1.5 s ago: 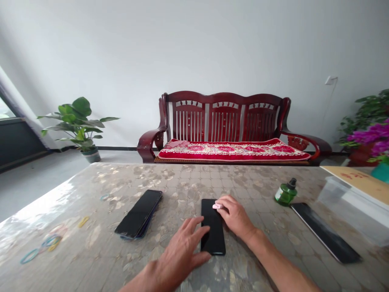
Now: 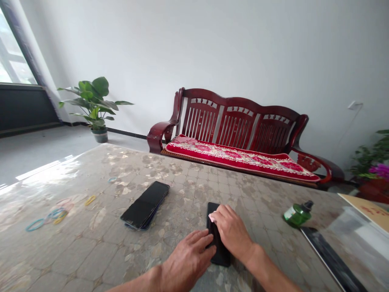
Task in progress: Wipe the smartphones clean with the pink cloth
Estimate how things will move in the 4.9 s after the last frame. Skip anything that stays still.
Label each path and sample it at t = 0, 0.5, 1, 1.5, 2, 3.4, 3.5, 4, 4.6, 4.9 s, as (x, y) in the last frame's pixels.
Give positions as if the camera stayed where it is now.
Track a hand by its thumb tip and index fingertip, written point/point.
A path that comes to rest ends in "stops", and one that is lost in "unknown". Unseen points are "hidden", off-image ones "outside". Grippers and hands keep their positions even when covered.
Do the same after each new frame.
small pink cloth: (212, 217) (208, 216) (214, 218) (216, 214) (218, 213) (211, 224) (214, 216) (217, 228) stops
left hand: (211, 259)/(218, 254) (211, 259)/(218, 254) (211, 259)/(217, 254) (210, 258)/(218, 252) (210, 260)/(218, 254) (211, 262)/(219, 256) (211, 260)/(219, 256) (211, 259)/(216, 257) (202, 252)/(212, 261) (195, 225)/(215, 216)
right hand: (216, 218)/(210, 220) (212, 216)/(208, 220) (218, 218)/(213, 221) (220, 214)/(215, 219) (222, 213)/(216, 217) (216, 223)/(210, 228) (218, 215)/(212, 219) (222, 228)/(216, 233) stops

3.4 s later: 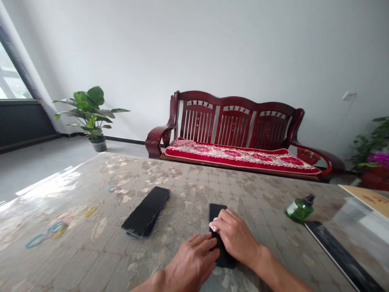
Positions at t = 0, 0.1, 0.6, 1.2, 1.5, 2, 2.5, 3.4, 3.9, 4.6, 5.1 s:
dark blue smartphone: (221, 234) (221, 234) (221, 234) (220, 234) (221, 234) (219, 234) (217, 220) stops
small pink cloth: (213, 225) (216, 217) (220, 230) (219, 226) (219, 228) (220, 233) (232, 217) (222, 211) (226, 213) (222, 220) (222, 223)
left hand: (215, 264)/(224, 258) (215, 263)/(223, 258) (216, 262)/(221, 259) (206, 255)/(217, 263) (197, 228)/(217, 217) (211, 225)/(225, 220) (208, 230)/(210, 216) (206, 234)/(205, 212) stops
right hand: (218, 224)/(213, 230) (220, 216)/(215, 221) (225, 229)/(219, 235) (224, 228)/(219, 231) (222, 228)/(218, 233) (222, 233)/(220, 238) (237, 216)/(232, 221) (224, 211)/(220, 216) (231, 214)/(224, 218) (227, 222)/(222, 224) (227, 226)/(222, 228)

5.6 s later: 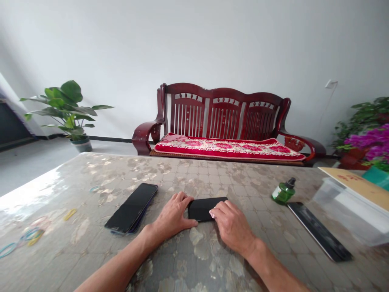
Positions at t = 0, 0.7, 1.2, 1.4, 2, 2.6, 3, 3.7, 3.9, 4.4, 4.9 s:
small pink cloth: (212, 213) (220, 208) (217, 214) (209, 219) (214, 211) (219, 198) (212, 210) (210, 206) (213, 201) (205, 202) (218, 194)
left hand: (194, 223)/(194, 202) (194, 221)/(195, 204) (195, 221)/(194, 205) (194, 221)/(195, 205) (195, 223)/(195, 207) (196, 223)/(194, 206) (195, 223)/(193, 206) (196, 216)/(190, 209) (194, 210)/(190, 210) (197, 209)/(190, 213) (197, 208)/(190, 211)
right hand: (217, 214)/(212, 218) (223, 210)/(219, 213) (222, 216)/(218, 220) (215, 222)/(211, 225) (219, 212)/(213, 214) (223, 200)/(219, 202) (217, 211)/(212, 214) (215, 211)/(208, 208) (218, 205)/(211, 200) (210, 208)/(201, 201) (223, 198)/(216, 192)

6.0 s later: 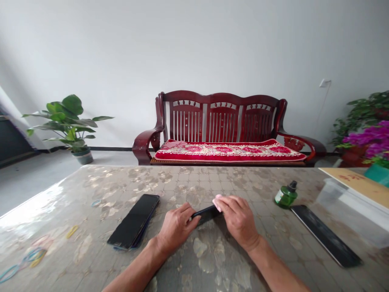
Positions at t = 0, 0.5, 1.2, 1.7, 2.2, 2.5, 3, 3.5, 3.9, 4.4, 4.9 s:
dark blue smartphone: (207, 214) (210, 211) (213, 208) (211, 211) (206, 214) (205, 216) (203, 214) (206, 210) (211, 211) (203, 220) (204, 220)
small pink cloth: (217, 202) (233, 198) (237, 195) (219, 202) (218, 202) (212, 205) (218, 198) (222, 203) (218, 203) (210, 210) (206, 214)
left hand: (196, 214)/(193, 222) (195, 212)/(192, 220) (196, 215)/(195, 218) (216, 206)/(214, 206) (204, 206)/(203, 208) (205, 208)/(206, 209) (201, 203)/(202, 205) (198, 204)/(200, 203) (205, 207)/(201, 210) (194, 223)/(193, 225) (192, 226)/(190, 231)
right hand: (221, 207)/(212, 201) (232, 201)/(228, 195) (233, 197)/(230, 192) (223, 204)/(215, 197) (222, 206)/(215, 197) (221, 212)/(209, 201) (223, 204)/(214, 194) (220, 205)/(214, 199) (218, 204)/(213, 203) (214, 213)/(206, 206) (209, 217)/(203, 209)

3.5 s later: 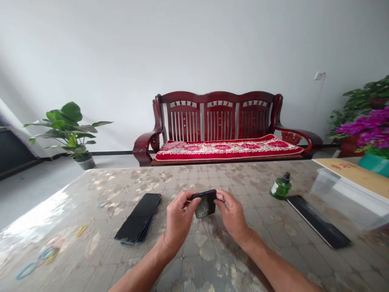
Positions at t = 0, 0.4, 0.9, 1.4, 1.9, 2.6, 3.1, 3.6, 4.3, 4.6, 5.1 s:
dark blue smartphone: (204, 204) (209, 204) (202, 213) (203, 213) (205, 211) (204, 220) (210, 224) stops
small pink cloth: (219, 196) (215, 197) (208, 204) (205, 208) (225, 195) (214, 205) (214, 206) (213, 208) (207, 204) (209, 211) (207, 214)
left hand: (196, 198)/(198, 198) (203, 201)/(200, 204) (194, 217)/(193, 219) (192, 219)/(191, 224) (190, 218)/(191, 221) (196, 231)/(199, 214) (199, 247)/(209, 226) (209, 251)/(214, 243) (209, 251)/(212, 235) (208, 254)/(211, 238) (210, 252)/(212, 239)
right hand: (218, 198)/(212, 193) (215, 197)/(210, 197) (212, 206)/(205, 200) (208, 210)/(202, 203) (226, 196)/(220, 195) (217, 209)/(211, 205) (217, 210)/(210, 208) (217, 210)/(209, 209) (212, 207)/(205, 209) (214, 212)/(208, 216) (212, 215)/(205, 219)

